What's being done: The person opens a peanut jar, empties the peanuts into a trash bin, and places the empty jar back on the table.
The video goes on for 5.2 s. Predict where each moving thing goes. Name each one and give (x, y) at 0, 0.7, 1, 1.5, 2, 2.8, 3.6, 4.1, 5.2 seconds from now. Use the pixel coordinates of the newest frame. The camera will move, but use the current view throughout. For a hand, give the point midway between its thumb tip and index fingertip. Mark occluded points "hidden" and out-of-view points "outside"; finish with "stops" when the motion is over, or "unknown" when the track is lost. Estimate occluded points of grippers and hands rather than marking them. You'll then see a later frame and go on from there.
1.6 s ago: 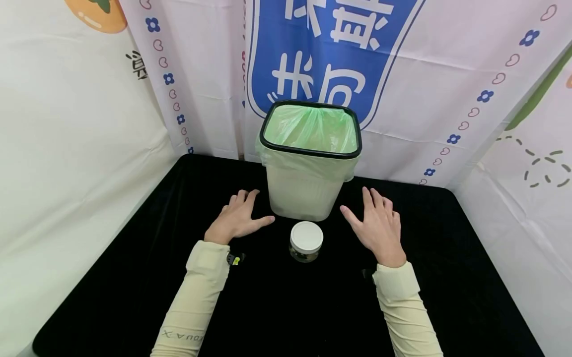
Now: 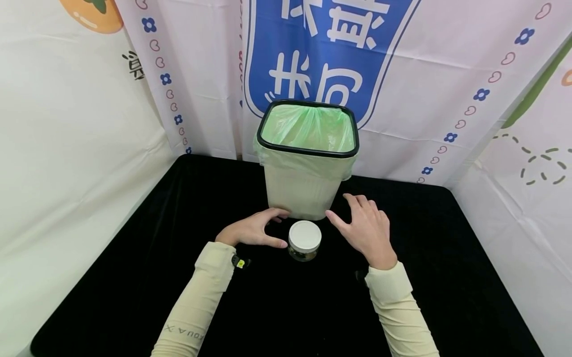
left hand: (280, 227) (290, 232) (295, 232) (300, 237) (302, 236) (303, 238) (305, 239) (305, 239) (310, 239)
right hand: (329, 204) (316, 209) (309, 213) (296, 222) (286, 228) (283, 230) (286, 230) stops

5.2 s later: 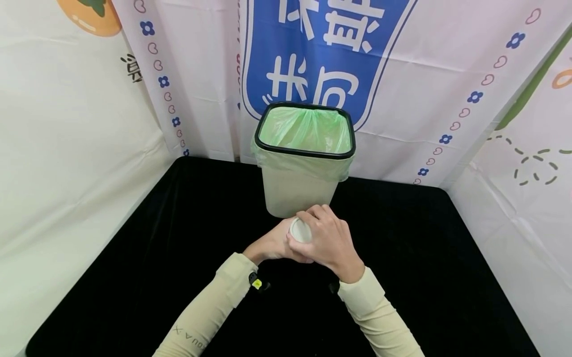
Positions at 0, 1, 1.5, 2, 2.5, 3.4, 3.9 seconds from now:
left hand: (308, 239) (308, 245) (308, 247) stops

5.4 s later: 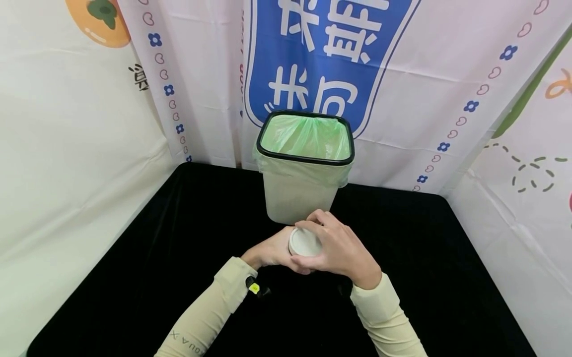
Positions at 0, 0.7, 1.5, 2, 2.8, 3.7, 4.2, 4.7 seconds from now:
left hand: (307, 254) (307, 251) (308, 245) stops

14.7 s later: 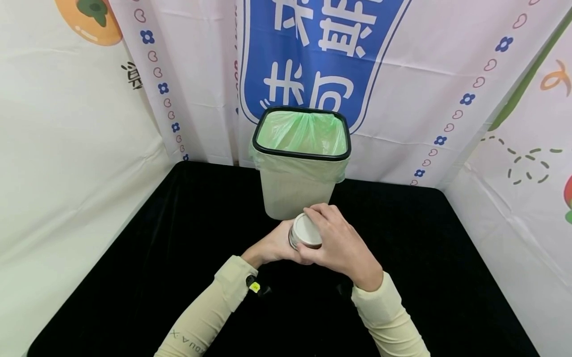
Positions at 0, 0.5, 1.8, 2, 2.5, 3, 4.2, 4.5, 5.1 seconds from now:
clear plastic peanut jar: (300, 242) (297, 237) (287, 224) (286, 223) (281, 219) stops
white round jar lid: (308, 229) (313, 227) (326, 222) (326, 223) (322, 228) (314, 235) (308, 245) stops
left hand: (307, 239) (305, 238) (290, 227) (289, 225) (285, 221) stops
right hand: (293, 228) (298, 226) (310, 220) (310, 221) (306, 225) (300, 235) (295, 248) stops

